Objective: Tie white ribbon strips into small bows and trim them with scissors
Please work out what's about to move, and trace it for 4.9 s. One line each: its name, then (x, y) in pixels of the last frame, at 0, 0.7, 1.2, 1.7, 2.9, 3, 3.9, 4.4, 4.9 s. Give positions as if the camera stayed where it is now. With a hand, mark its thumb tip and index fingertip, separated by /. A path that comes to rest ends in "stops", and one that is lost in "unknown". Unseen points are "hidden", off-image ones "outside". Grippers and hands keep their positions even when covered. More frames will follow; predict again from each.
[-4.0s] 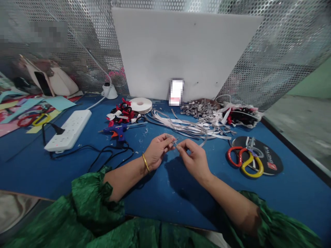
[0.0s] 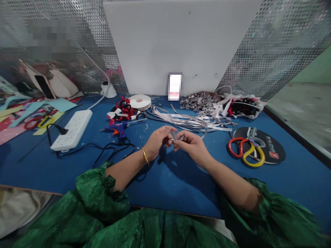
left hand: (173, 126)/(176, 132) (178, 137)/(177, 140) (177, 134)/(176, 138) (177, 140)/(176, 140) (178, 138)/(176, 141) (178, 138)/(176, 140) (173, 128)/(176, 136) (178, 137)/(173, 141) (179, 143)/(174, 148)
right hand: (174, 141)/(176, 141) (181, 140)/(175, 141) (175, 139)/(176, 144) (172, 146)/(173, 149) (173, 145)/(174, 149) (173, 144)/(177, 150) (174, 140)/(173, 149) (175, 140)/(176, 146) (174, 141)/(178, 143)

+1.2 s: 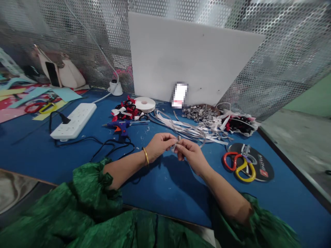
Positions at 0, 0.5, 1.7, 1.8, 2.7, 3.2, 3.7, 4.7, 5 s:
left hand: (179, 140)/(178, 143) (179, 146)/(178, 145) (180, 143)/(177, 147) (180, 143)/(177, 146) (177, 133)/(177, 142) (180, 143)/(174, 146) (179, 149)/(174, 152) (178, 147)/(174, 150) (177, 144)/(173, 148)
right hand: (176, 144)/(177, 149) (173, 150)/(173, 154) (173, 149)/(173, 154) (174, 149)/(176, 155) (175, 145)/(173, 154) (176, 145)/(176, 152) (176, 146)/(179, 148) (179, 144)/(184, 149) (179, 142)/(181, 150)

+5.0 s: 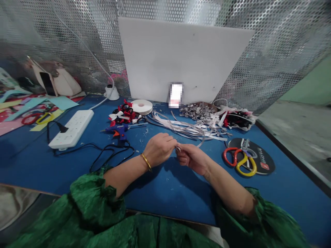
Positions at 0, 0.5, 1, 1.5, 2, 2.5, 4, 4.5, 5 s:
small white-grey ribbon bow: (177, 148) (179, 148) (178, 145) (177, 144) (176, 150) (178, 146) (177, 152) (178, 153) (179, 155)
left hand: (175, 144)/(172, 148) (177, 147)/(177, 150) (176, 144)/(181, 138) (177, 141)/(179, 138) (181, 146)/(175, 142) (178, 141)/(180, 139) (179, 148)/(179, 146) stops
right hand: (177, 142)/(180, 150) (180, 144)/(186, 151) (181, 142)/(187, 148) (182, 141)/(189, 148) (178, 144)/(186, 150) (183, 140)/(185, 148) (181, 147)/(185, 152) (182, 147)/(188, 153) (181, 149)/(187, 155)

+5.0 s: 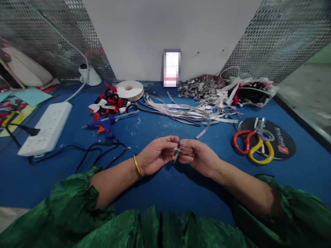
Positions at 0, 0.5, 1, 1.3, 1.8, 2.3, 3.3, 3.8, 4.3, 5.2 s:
small white-grey ribbon bow: (178, 151) (178, 151) (177, 150) (178, 150) (176, 145) (176, 145) (184, 107) (179, 115) (178, 112) (178, 104)
left hand: (178, 145)/(179, 141) (178, 146)/(178, 141) (178, 144)/(177, 140) (178, 146)/(177, 140) (175, 138)/(176, 136) (176, 140)/(175, 136) (179, 93)/(179, 94) (187, 103)/(180, 101) (180, 97)/(177, 99) (179, 95)/(176, 100)
right hand: (181, 143)/(188, 150) (180, 144)/(189, 150) (180, 141)/(188, 149) (180, 143)/(190, 150) (182, 137)/(187, 146) (183, 136)/(185, 145) (196, 91)/(199, 111) (181, 102)/(187, 113) (183, 101)/(192, 112) (193, 88)/(186, 98)

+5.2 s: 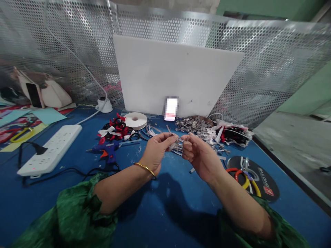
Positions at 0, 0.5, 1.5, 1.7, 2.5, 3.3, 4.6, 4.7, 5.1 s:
small white-grey ribbon bow: (177, 142) (182, 141) (180, 142) (180, 142) (178, 145) (178, 149) (181, 144) stops
left hand: (179, 136)/(176, 138) (181, 137)/(180, 139) (179, 139)/(177, 140) (180, 137)/(180, 140) (179, 136)/(174, 146) (178, 142)/(171, 146) (183, 145)/(178, 143) (183, 146)/(177, 143) (183, 148)/(178, 145)
right hand: (189, 133)/(184, 138) (188, 137)/(191, 143) (187, 136)/(186, 142) (184, 138)/(188, 146) (185, 139)/(185, 147) (182, 141)/(189, 150) (184, 138)/(192, 149) stops

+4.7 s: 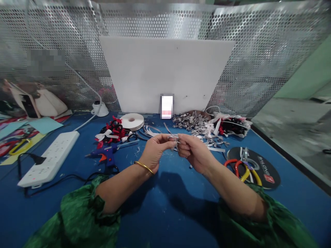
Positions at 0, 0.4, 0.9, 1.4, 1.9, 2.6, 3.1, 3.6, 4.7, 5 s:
left hand: (178, 143)/(173, 140) (179, 145)/(174, 143) (180, 144)/(174, 140) (178, 141)/(176, 144) (175, 136)/(172, 140) (173, 134)/(171, 141) (169, 133)/(170, 138) (171, 132)/(172, 138) (174, 135)/(175, 140) (176, 139)/(176, 140)
right hand: (179, 135)/(188, 144) (177, 136)/(187, 144) (176, 138)/(186, 146) (176, 137)/(186, 147) (178, 136)/(188, 144) (178, 136)/(185, 145) (178, 136)/(182, 143) (178, 138)/(188, 144) (181, 135)/(180, 135) (178, 136)/(178, 137)

